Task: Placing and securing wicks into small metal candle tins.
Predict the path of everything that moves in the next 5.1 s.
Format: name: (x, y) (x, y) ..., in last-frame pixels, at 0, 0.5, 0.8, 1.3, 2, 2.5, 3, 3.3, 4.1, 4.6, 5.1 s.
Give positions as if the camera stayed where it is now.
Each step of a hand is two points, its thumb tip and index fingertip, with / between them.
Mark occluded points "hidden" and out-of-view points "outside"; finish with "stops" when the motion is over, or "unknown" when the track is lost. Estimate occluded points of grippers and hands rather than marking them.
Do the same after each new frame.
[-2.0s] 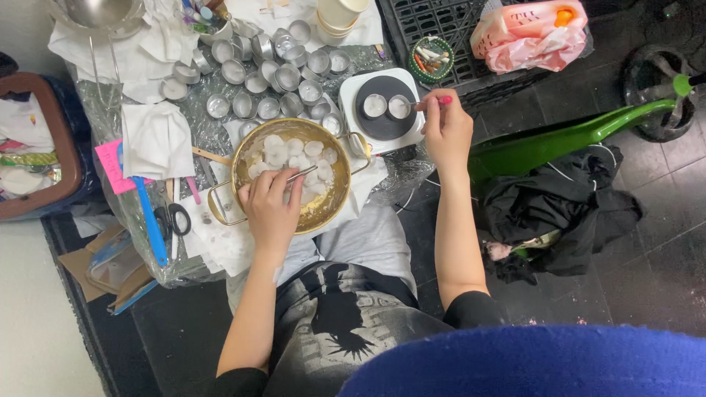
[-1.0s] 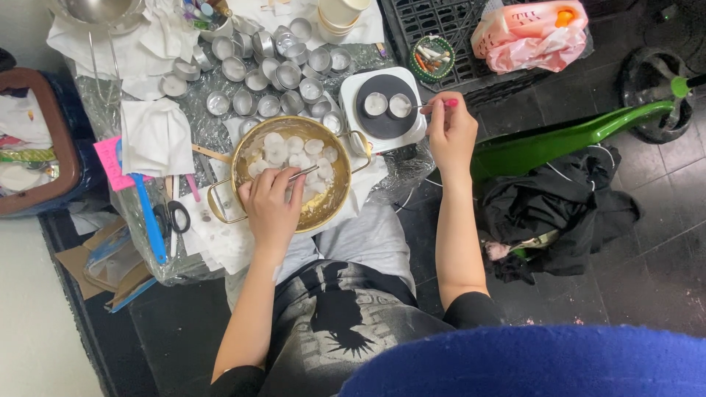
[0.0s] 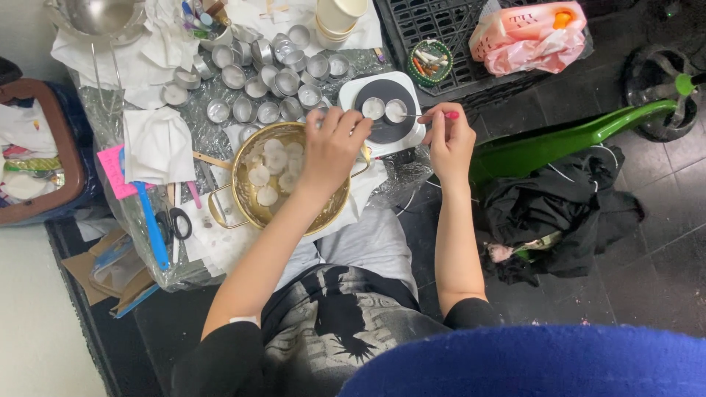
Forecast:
metal tweezers: (326, 146) (352, 119) (369, 102) (361, 146) (296, 165) (291, 169) (292, 168) (289, 166) (282, 168) stops
pink-handled metal pick: (439, 115) (440, 114) (441, 115) (460, 140) (385, 172) (359, 177) (351, 180) stops
small metal candle tin: (396, 110) (396, 110) (396, 110) (386, 143) (317, 155) (312, 157) (310, 155) (308, 153) (301, 156) stops
left hand: (366, 133)/(368, 123) (376, 121)/(381, 115) (378, 121)/(384, 113) (359, 150)/(359, 145) (287, 168)/(295, 169) (283, 172)/(292, 175) (283, 172)/(290, 174) (281, 171)/(290, 172) (273, 173)/(283, 174) stops
right hand: (437, 111)/(431, 112) (437, 110)/(431, 111) (439, 111)/(432, 112) (476, 139)/(466, 137) (395, 167)/(385, 169) (369, 175)/(361, 174) (357, 183)/(354, 179) (358, 183)/(355, 179) (355, 187)/(354, 181) stops

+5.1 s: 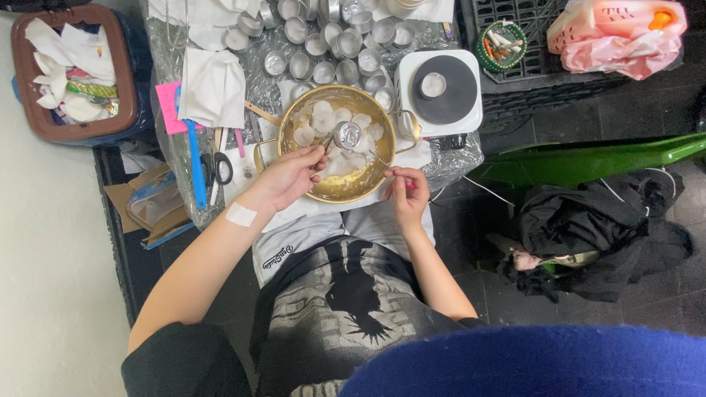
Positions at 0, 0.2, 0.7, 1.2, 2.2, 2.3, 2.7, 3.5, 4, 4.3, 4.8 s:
metal tweezers: (327, 144) (327, 145) (316, 144) (307, 141) (331, 157) (332, 155) (340, 163) (341, 170) (328, 160) (306, 139) (316, 157)
small metal candle tin: (346, 135) (346, 136) (333, 133) (322, 130) (351, 148) (348, 142) (354, 147) (354, 153) (342, 145) (319, 123) (296, 105)
left hand: (318, 150)/(327, 152) (318, 151)/(325, 153) (307, 150)/(318, 153) (299, 150)/(307, 153) (323, 162)/(322, 153) (321, 164)/(327, 153) (329, 174)/(336, 160) (329, 175)/(332, 163) (317, 173)/(324, 157) (293, 149)/(299, 136) (247, 105)/(253, 92)
right hand: (398, 177)/(398, 171) (398, 176)/(399, 171) (398, 177)/(398, 171) (398, 176)/(399, 170) (402, 176)/(399, 170) (415, 174)/(412, 170) (409, 178)/(406, 172) (390, 174)/(384, 168) (411, 171)/(401, 168) (410, 167)/(398, 164) (411, 174)/(401, 172)

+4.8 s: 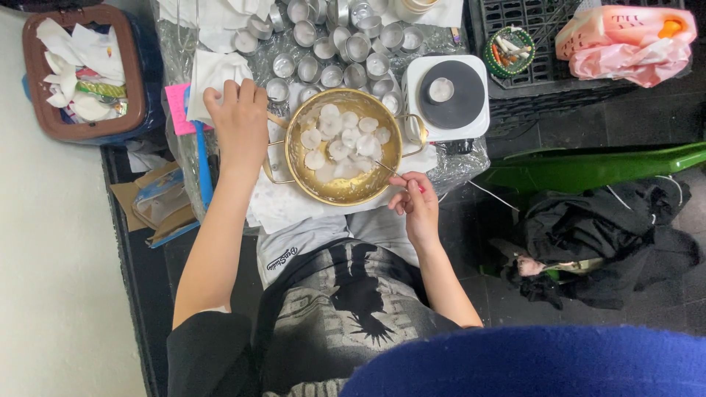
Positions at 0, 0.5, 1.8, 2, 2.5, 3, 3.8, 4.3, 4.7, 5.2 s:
metal tweezers: (321, 161) (329, 177) (334, 181) (333, 181) (333, 180) (333, 181) (341, 175) (355, 176) (367, 176) (381, 177)
pink-handled metal pick: (399, 176) (443, 176) (480, 88) (482, 91) (484, 101) (481, 97) (489, 102) (496, 95) (510, 107) (485, 141)
small metal candle tin: (300, 111) (276, 94) stops
small metal candle tin: (441, 89) (441, 89) (445, 98) (444, 99) (446, 102) (446, 102) (450, 101) (451, 101) (449, 95) (447, 103)
left hand: (254, 108)/(260, 96) (324, 183)/(325, 177) (331, 187)/(329, 179) (331, 188)/(329, 179) (329, 187)/(329, 179) (329, 187)/(328, 179) (342, 183)/(338, 177) (446, 194)/(449, 184) (460, 183)/(460, 172) (381, 183)/(381, 174)
right hand: (414, 180)/(404, 178) (449, 179)/(445, 174) (483, 79)/(479, 88) (487, 81)/(482, 91) (489, 90)/(485, 100) (482, 83)/(479, 95) (490, 98)/(489, 101) (500, 86)/(496, 90) (519, 100)/(511, 102) (496, 151)/(490, 146)

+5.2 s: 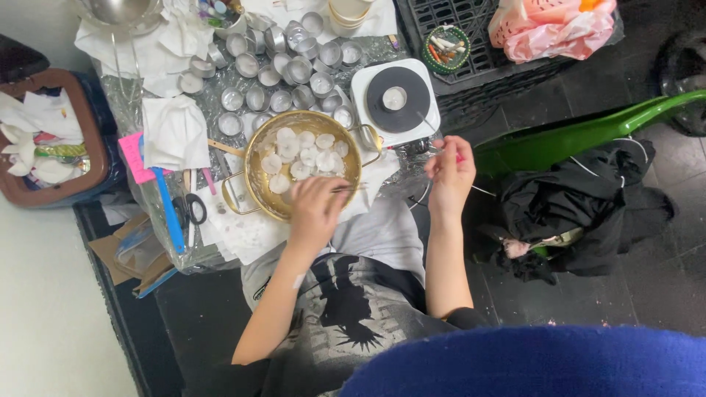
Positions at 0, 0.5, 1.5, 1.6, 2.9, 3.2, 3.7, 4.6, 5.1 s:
metal tweezers: (345, 187) (256, 133) (236, 115) (245, 133) (266, 164) (272, 158) (264, 151) (255, 147) (253, 147)
pink-handled metal pick: (439, 136) (371, 163) (363, 155) (360, 147) (325, 172) (326, 173) (350, 152) (303, 170) (298, 174)
small metal candle tin: (246, 65) (246, 65) (275, 122) (285, 151) (296, 179) (298, 178) (292, 170) (282, 172) (280, 171)
left hand: (346, 193)/(345, 185) (267, 138)/(257, 141) (271, 117)/(253, 121) (287, 147)/(267, 153) (294, 171)/(273, 180) (298, 168)/(280, 179) (288, 163)/(284, 167) (281, 159)/(273, 169) (280, 157)/(271, 167)
right hand: (451, 143)/(445, 139) (366, 168)/(367, 163) (364, 165)/(362, 150) (363, 156)/(357, 140) (331, 172)/(332, 171) (333, 172)/(333, 171) (341, 162)/(338, 151) (310, 174)/(309, 172) (307, 178)/(304, 175)

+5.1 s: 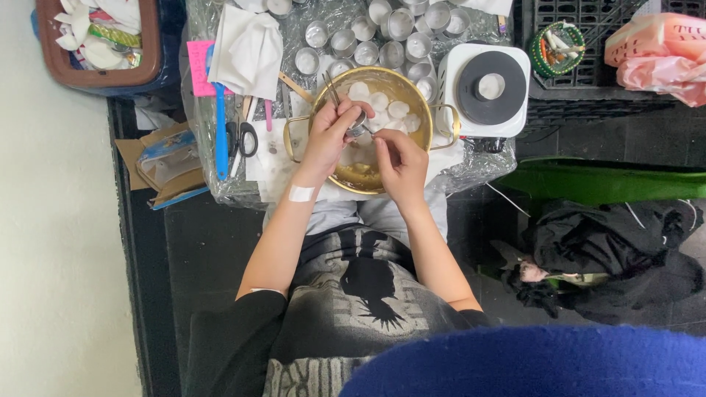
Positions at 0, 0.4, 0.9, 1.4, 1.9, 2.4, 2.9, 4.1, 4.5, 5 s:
left hand: (356, 108)/(343, 117) (357, 107)/(343, 117) (356, 107)/(343, 117) (355, 106)/(343, 116) (355, 106)/(343, 115) (355, 104)/(343, 115) (353, 103)/(351, 109) stops

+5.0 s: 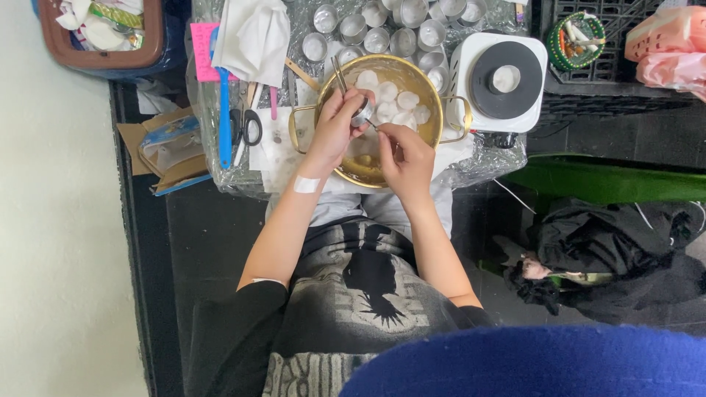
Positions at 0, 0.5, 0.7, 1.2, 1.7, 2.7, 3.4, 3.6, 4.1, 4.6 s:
metal tweezers: (339, 75) (342, 76) (342, 76) (340, 75) (346, 79) (343, 81) (346, 73) (347, 74) (348, 74) (356, 91)
pink-handled metal pick: (376, 127) (379, 123) (375, 126) (373, 128) (386, 118) (415, 125) (436, 155) stops
small metal candle tin: (361, 112) (364, 112) (362, 112) (363, 112) (372, 104) (371, 102) (381, 97) (380, 98) (379, 102) (385, 129)
left hand: (358, 96)/(362, 98) (359, 96)/(364, 98) (360, 97)/(365, 99) (359, 96)/(367, 97) (362, 104)/(370, 96) (369, 108)/(352, 109) (368, 104)/(352, 106) (367, 104)/(352, 107) (372, 108)/(354, 107) (386, 150)/(361, 119)
right hand: (382, 133)/(382, 129) (385, 131)/(384, 128) (382, 132)/(382, 127) (382, 134)/(380, 130) (393, 125)/(391, 122) (421, 135)/(418, 129) (446, 166)/(442, 157) (452, 170)/(447, 160) (445, 161)/(444, 156) (434, 159)/(439, 156)

